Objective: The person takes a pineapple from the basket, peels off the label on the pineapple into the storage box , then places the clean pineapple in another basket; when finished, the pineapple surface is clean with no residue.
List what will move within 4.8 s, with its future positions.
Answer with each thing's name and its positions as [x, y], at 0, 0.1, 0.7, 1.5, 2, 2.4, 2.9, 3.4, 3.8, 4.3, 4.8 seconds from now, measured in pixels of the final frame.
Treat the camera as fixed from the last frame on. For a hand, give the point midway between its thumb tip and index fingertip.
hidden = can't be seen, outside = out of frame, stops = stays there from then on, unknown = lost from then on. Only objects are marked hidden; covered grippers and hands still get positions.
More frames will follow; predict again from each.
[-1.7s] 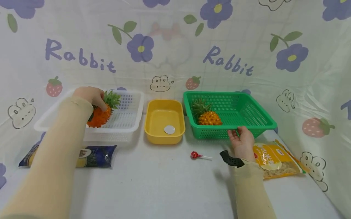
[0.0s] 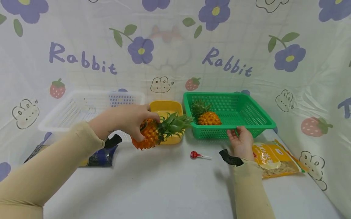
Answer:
orange pineapple with green crown: [155, 131] [157, 137] [156, 163] [155, 162] [155, 163] [154, 162] [151, 158] [150, 153] [151, 153] [150, 155] [149, 156]
round black and yellow label: [144, 126] [144, 132] [146, 156] [145, 153] [144, 153] [142, 152] [140, 149] [139, 144] stops
left hand: [157, 130] [158, 136] [157, 155] [156, 152] [156, 152] [153, 152] [147, 152] [146, 147] stops

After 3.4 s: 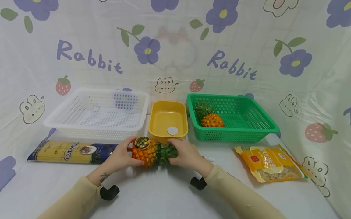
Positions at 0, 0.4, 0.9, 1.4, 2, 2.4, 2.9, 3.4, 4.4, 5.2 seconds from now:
round black and yellow label: [142, 143] [142, 143] [142, 143] [141, 142] [160, 114] [164, 123] [164, 125] [158, 133] stops
left hand: [149, 146] [148, 146] [149, 146] [148, 146] [149, 146] [149, 146] [149, 147] [148, 147] [146, 147] [89, 124]
right hand: [172, 147] [167, 137] [151, 139] [151, 137] [166, 115] [171, 120] [169, 125] [169, 121] [147, 146] [145, 147]

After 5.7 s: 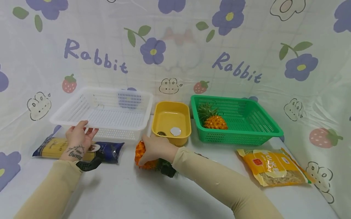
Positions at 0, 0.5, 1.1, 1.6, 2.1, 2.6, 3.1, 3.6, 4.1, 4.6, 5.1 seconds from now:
orange pineapple with green crown: [152, 156] [151, 159] [144, 175] [149, 179] [159, 181] [160, 183] [161, 181] [160, 179] [166, 156] [202, 102] [237, 101]
right hand: [147, 148] [146, 154] [145, 173] [152, 180] [151, 174] [158, 182] [159, 182] [159, 179] [169, 156] [206, 105] [236, 101]

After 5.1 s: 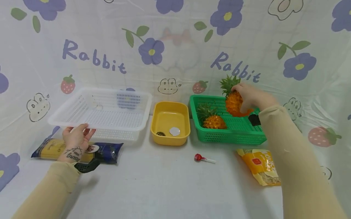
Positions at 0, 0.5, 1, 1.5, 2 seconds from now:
orange pineapple with green crown: [236, 100] [239, 108] [237, 115] [238, 122] [237, 123]
right hand: [235, 101] [237, 108] [237, 113] [234, 114] unknown

